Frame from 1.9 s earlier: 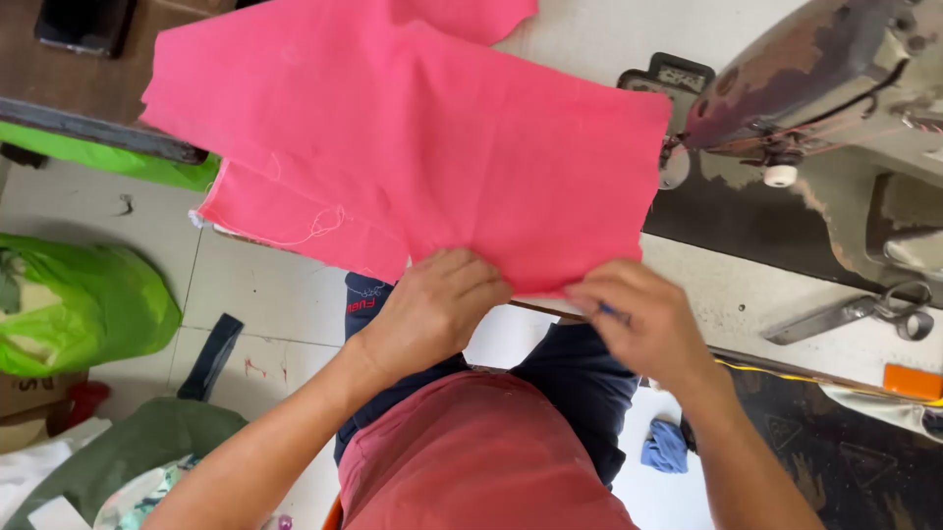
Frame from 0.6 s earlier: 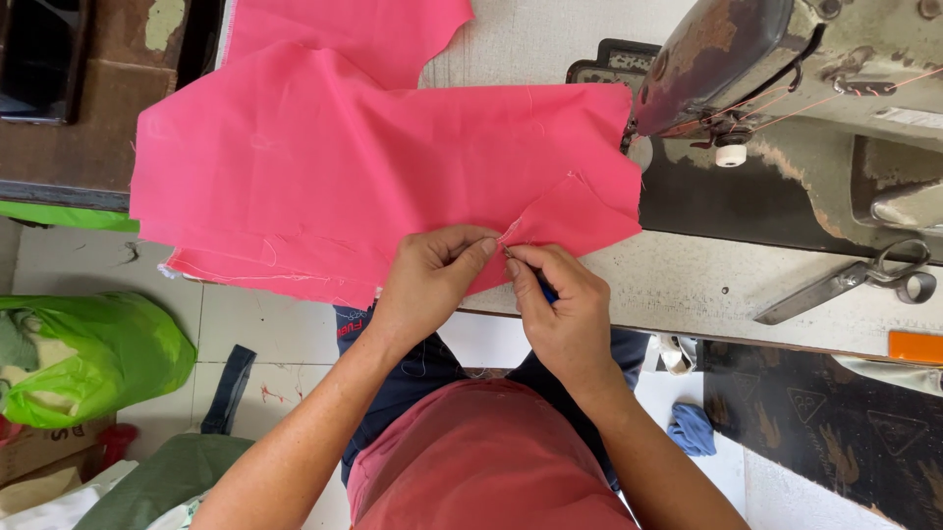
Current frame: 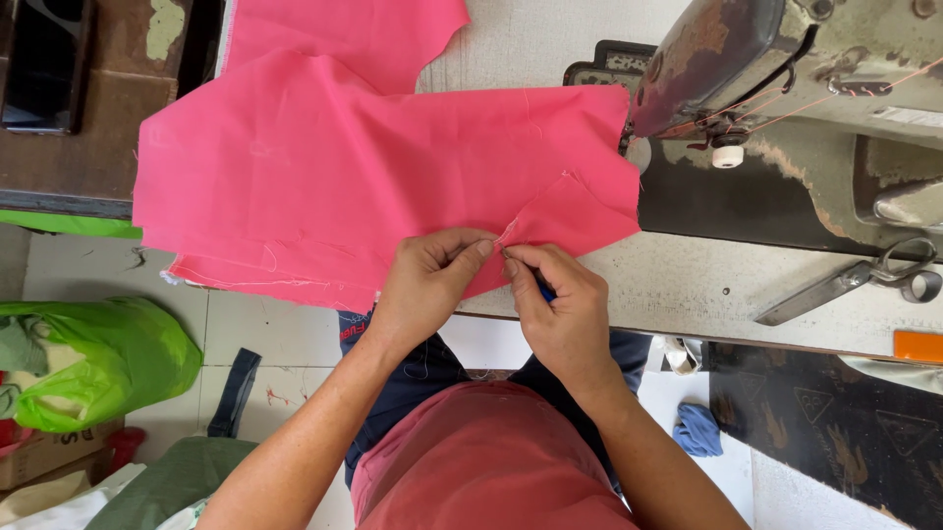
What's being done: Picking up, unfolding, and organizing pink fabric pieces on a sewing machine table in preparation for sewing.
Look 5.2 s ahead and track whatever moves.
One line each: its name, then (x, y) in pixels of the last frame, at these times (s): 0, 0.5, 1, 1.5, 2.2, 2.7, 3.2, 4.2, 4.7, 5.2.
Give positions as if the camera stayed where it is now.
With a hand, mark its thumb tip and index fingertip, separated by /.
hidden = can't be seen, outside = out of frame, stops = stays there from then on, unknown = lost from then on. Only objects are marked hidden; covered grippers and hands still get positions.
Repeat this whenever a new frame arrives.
pink fabric panel: (376, 180) (377, 181) (373, 177) (362, 183) (365, 182) (364, 178) (360, 184) (355, 176) (347, 164) (363, 182)
blue seam ripper: (544, 287) (544, 288) (539, 286) (535, 284) (533, 283) (530, 277) (528, 258) (530, 262) (546, 252) (538, 259)
left hand: (484, 245)/(498, 240) (481, 247)/(496, 243) (485, 252)/(497, 246) (473, 251)/(490, 243) (478, 238)/(495, 232) (479, 238)/(496, 232) (475, 258)/(492, 251) (482, 250)/(480, 262) (417, 181)/(411, 192) (493, 263)/(495, 259)
right hand: (513, 259)/(500, 255) (511, 261)/(501, 257) (514, 243)/(507, 252) (503, 267)/(492, 258) (502, 264)/(491, 258) (498, 258)/(485, 252) (497, 270)/(481, 238) (506, 271)/(500, 263) (517, 259)/(514, 252) (508, 272)/(498, 262)

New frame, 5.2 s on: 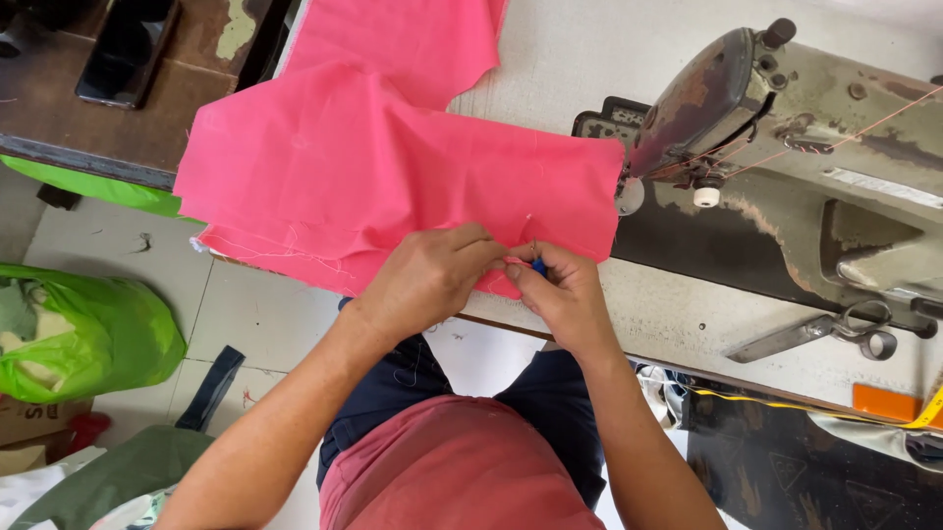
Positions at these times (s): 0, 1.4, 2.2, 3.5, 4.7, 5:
pink fabric panel: (395, 174) (394, 171) (384, 183) (392, 176) (422, 209) (418, 215)
blue seam ripper: (538, 265) (528, 259) (605, 258) (539, 291) (653, 293) (627, 302)
left hand: (498, 259)/(501, 257) (497, 270)/(498, 271) (501, 261)/(506, 255) (434, 222)/(436, 243) (553, 295)/(562, 298) (543, 275)/(553, 272)
right hand: (510, 273)/(502, 264) (506, 269)/(501, 275) (566, 261)/(566, 244) (506, 301)/(508, 296) (591, 281)/(588, 281) (622, 278)/(608, 232)

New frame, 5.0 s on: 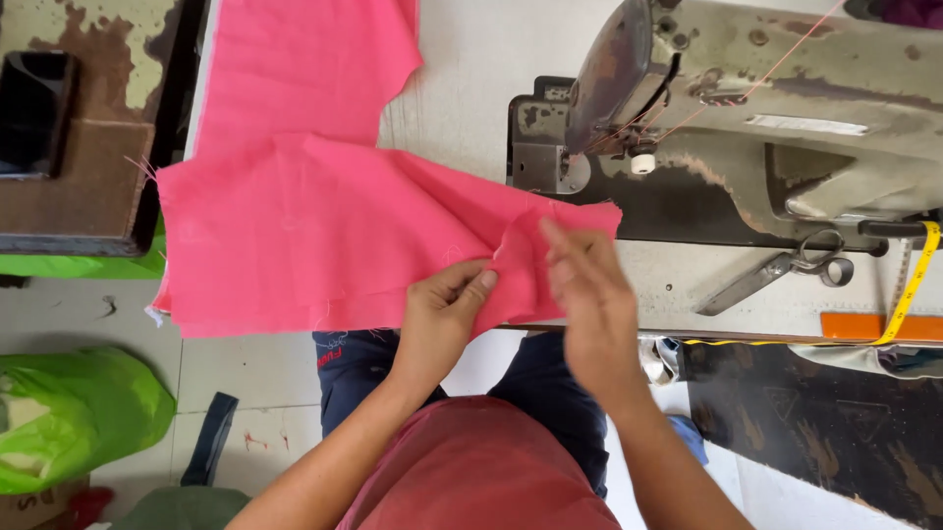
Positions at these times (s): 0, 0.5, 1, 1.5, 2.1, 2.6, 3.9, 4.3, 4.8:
blue seam ripper: (580, 286) (543, 308) (547, 307) (544, 306) (533, 298) (535, 293) (535, 280) (553, 266) (531, 282)
left hand: (498, 272)/(508, 267) (495, 282)/(508, 264) (493, 284)/(506, 265) (496, 282)/(506, 263) (489, 267)/(501, 255) (481, 262)/(493, 257) (488, 269)/(499, 269) (467, 278)/(479, 274) (472, 287)/(485, 280)
right hand: (567, 266)/(548, 222) (520, 290)/(519, 266) (521, 287)/(517, 266) (519, 285)/(512, 267) (506, 270)/(502, 261) (501, 271)/(498, 260) (503, 251)/(500, 247) (525, 246)/(528, 230) (494, 277)/(496, 282)

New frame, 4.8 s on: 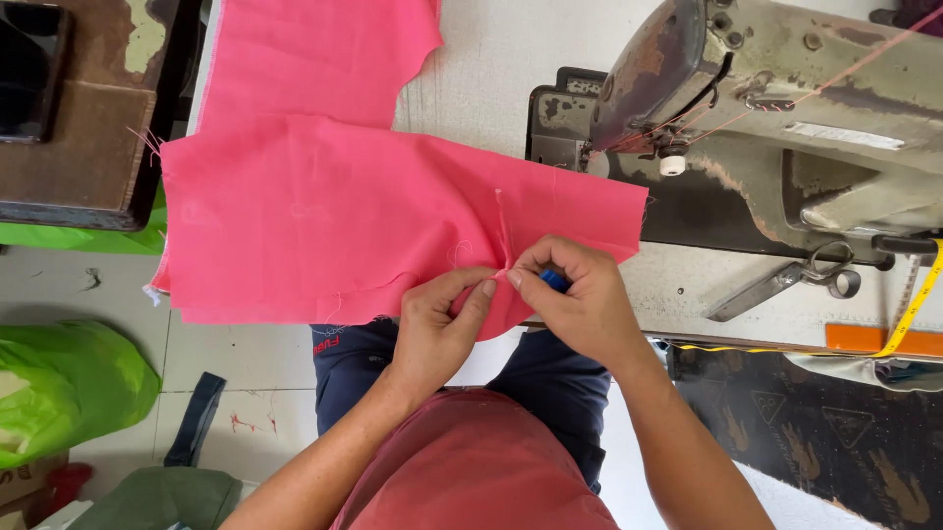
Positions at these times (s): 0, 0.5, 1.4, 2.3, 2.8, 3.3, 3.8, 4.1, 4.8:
pink fabric panel: (383, 221) (381, 223) (360, 314) (475, 199) (451, 199) (455, 138) (141, 25) (230, 173) (356, 383)
pink fabric panel: hidden hidden hidden hidden hidden (537, 310) (527, 222) (513, 225) (482, 227)
blue seam ripper: (553, 278) (584, 269) hidden hidden hidden (596, 275) (690, 311) (676, 305) (566, 252)
left hand: (492, 281)/(505, 273) (487, 289)/(497, 281) (585, 449)/(623, 404) (439, 78)/outside (391, 40)/outside (535, 198)/(506, 172) outside unknown
right hand: (515, 271)/(517, 277) (553, 238)/(550, 263) (568, 399)/(579, 378) (465, 218)/(480, 177) (553, 259)/(586, 218) (578, 258)/(577, 262) (677, 289)/(672, 293) (635, 288)/(657, 261) (535, 236)/(534, 256)

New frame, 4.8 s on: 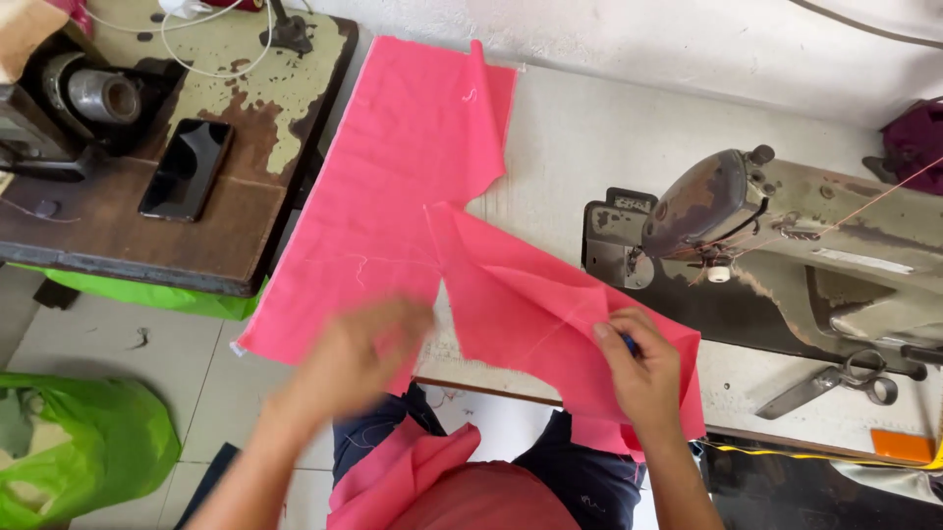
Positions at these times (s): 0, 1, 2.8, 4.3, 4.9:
pink fabric panel: (553, 317) (558, 355) (565, 267) stops
large folded pink fabric piece: (386, 199) (441, 237) (426, 223) stops
blue seam ripper: (629, 343) (554, 242) (667, 369) (731, 333) (739, 340)
left hand: (415, 326)/(429, 327) (403, 200)/(389, 205) unknown
right hand: (601, 327)/(599, 344) (547, 241)/(538, 215) (642, 346)/(651, 324) (727, 354)/(734, 317) (450, 463)/(460, 475)

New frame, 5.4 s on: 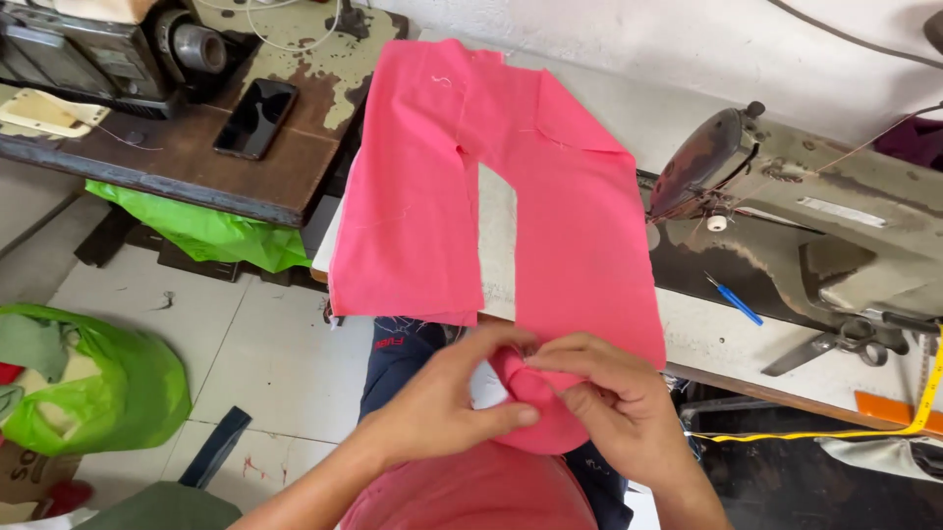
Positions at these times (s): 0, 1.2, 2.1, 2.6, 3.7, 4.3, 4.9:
pink fabric panel: (542, 400) (568, 258) (565, 235) (572, 168) (587, 198) stops
left hand: (525, 404)/(522, 351) (621, 106)/(620, 109) (447, 76)/(459, 88) (590, 53)/(583, 36) (597, 95)/(596, 67) (488, 95)/(478, 67) (496, 128)/(491, 118)
right hand: (565, 380)/(540, 367) (607, 260)/(596, 240) (665, 287)/(656, 277) (626, 278)/(618, 273) (619, 289)/(652, 262) (647, 301)/(685, 268) (757, 306)/(756, 267)

